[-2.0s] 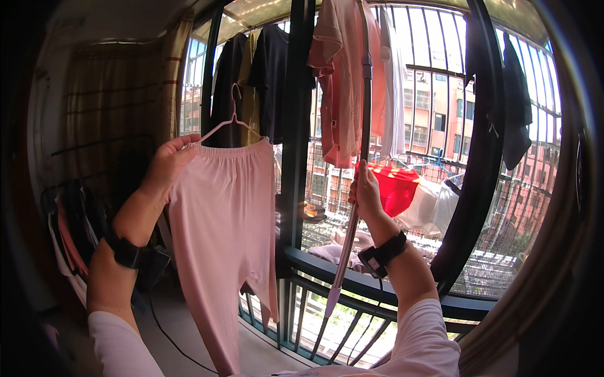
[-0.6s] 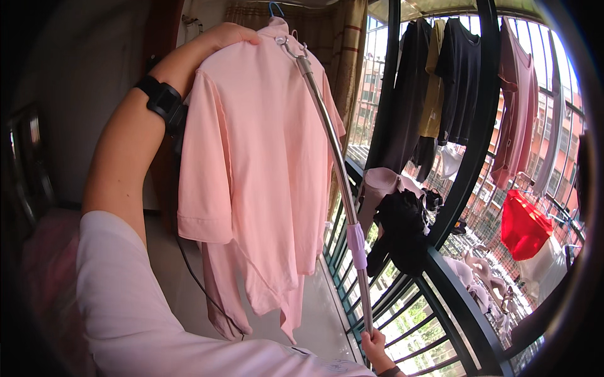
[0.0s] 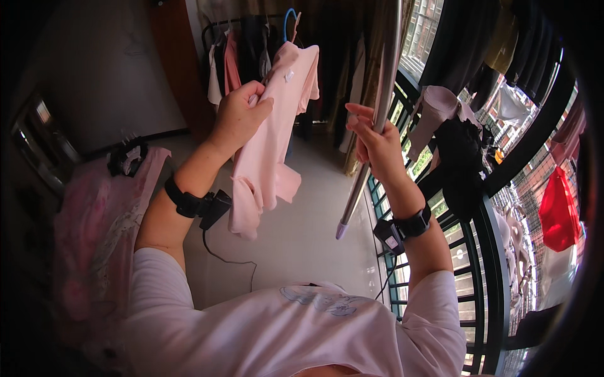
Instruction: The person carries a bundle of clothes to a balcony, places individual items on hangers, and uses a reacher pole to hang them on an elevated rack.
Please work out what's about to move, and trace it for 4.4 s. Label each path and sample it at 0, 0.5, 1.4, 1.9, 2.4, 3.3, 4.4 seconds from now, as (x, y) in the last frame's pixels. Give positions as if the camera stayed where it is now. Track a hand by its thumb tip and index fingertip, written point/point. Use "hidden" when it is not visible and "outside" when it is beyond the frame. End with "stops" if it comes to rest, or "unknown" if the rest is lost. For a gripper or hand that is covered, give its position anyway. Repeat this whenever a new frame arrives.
metal reacher pole with purple grips: (379, 123) (312, 76) (329, 69) (319, 40) (317, 23) (300, 10) (303, 18)
pink pants on a hanger: (286, 184) (283, 177) (310, 132) (305, 101) (307, 80) (294, 54) (286, 58)
light pink top on a blue hanger: (272, 137) (305, 167) (318, 115) (316, 89) (316, 67) (302, 42) (293, 46)
empty pink wire hanger: hidden hidden hidden (294, 32) (294, 32) (265, 30) (274, 23)
left hand: (269, 100)/(266, 97) (282, 129)/(280, 123) (295, 107)/(297, 93) (266, 53)/(269, 46) (278, 32)/(291, 24) (257, 32)/(259, 28) (265, 17)/(267, 16)
right hand: (352, 118)/(348, 111) (292, 70)/(295, 73) (314, 51)/(317, 57) (311, 39)/(313, 43) (311, 27)/(313, 31) (296, 1)/(298, 4) (293, 29)/(296, 28)

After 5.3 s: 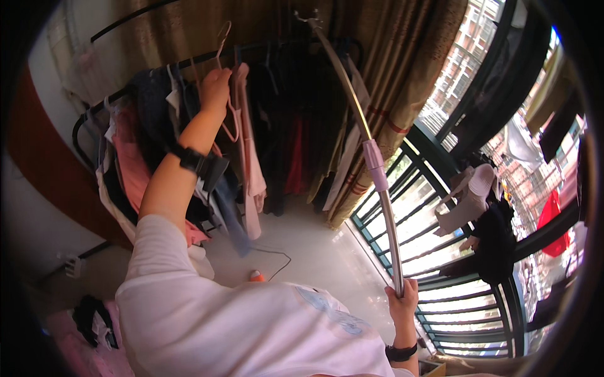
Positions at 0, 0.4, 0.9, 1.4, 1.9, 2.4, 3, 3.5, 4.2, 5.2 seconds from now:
metal reacher pole with purple grips: (376, 165) (395, 161) (473, 241) (536, 296) (557, 285) (565, 269) (551, 220) (559, 239) hidden hidden
empty pink wire hanger: (226, 94) (284, 101) (436, 144) (466, 225) (484, 229) (517, 269) (523, 253) (516, 262) (537, 262) (541, 261)
left hand: (226, 69)/(229, 72) (312, 82)/(306, 73) (443, 147)/(435, 165) (482, 206)/(478, 219) (492, 221)/(491, 227) (512, 288)/(517, 277) (525, 268)/(521, 265) (522, 281)/(521, 276) (537, 284)/(535, 282) (548, 275)/(545, 274)
right hand: (389, 290)/(396, 281) (391, 289)/(400, 291) (417, 324)/(417, 331) (468, 314)/(463, 321) (510, 298)/(504, 300) (542, 281)/(538, 279) (567, 254)/(561, 246) (577, 214)/(577, 212) (568, 244)/(560, 240) (569, 252)/(567, 250)

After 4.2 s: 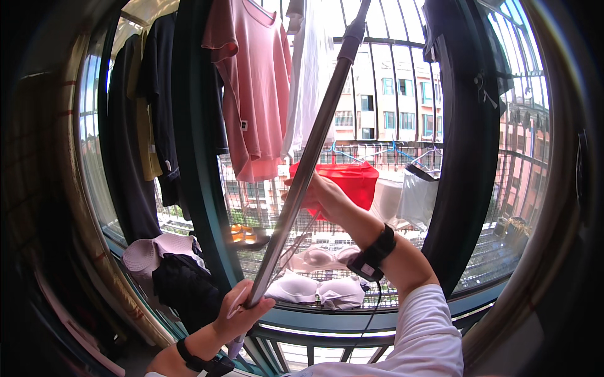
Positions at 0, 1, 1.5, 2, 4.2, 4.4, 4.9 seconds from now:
metal reacher pole with purple grips: (319, 132) (320, 122) (315, 126) (318, 120) hidden hidden hidden
empty pink wire hanger: (278, 264) (296, 254) (297, 262) (297, 252) outside hidden hidden
white printed T-shirt on a hanger: (310, 80) (310, 80) (339, 71) (340, 68) hidden hidden hidden
left hand: (273, 303)/(260, 304) (311, 258)/(301, 264) (308, 267)/(302, 271) (311, 250)/(300, 258) unknown
right hand: (311, 164)/(289, 185) (301, 168)/(300, 176) (297, 175)/(298, 181) (299, 155)/(301, 166) unknown

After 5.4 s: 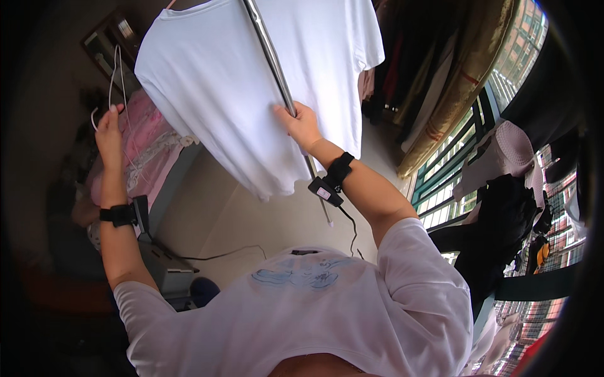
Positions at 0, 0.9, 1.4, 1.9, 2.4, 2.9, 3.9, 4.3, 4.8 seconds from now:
metal reacher pole with purple grips: (293, 113) (320, 139) (369, 161) (385, 158) (378, 164) (373, 161) (378, 96) (348, 58) (378, 30)
empty pink wire hanger: (117, 104) hidden hidden (207, 39) (162, 57) (141, 73) (289, 44) (310, 48) (353, 41)
white printed T-shirt on a hanger: (264, 85) (260, 106) (269, 94) (257, 101) (217, 145) (208, 160) (281, 74) (309, 60) (358, 42)
left hand: (113, 110)/(121, 112) (219, 23)/(221, 25) (197, 19)/(200, 22) (194, 13)/(195, 10) (192, 29)/(201, 27) (160, 44)/(170, 41) (288, 45)/(282, 48) (325, 32)/(325, 36) (363, 20)/(365, 23)
right hand: (276, 108)/(285, 121) (308, 141)/(317, 153) (353, 158)/(354, 167) (370, 158)/(374, 169) (362, 162)/(366, 172) (359, 159)/(363, 170) (363, 92)/(360, 105) (334, 55)/(329, 64) (361, 33)/(363, 34)

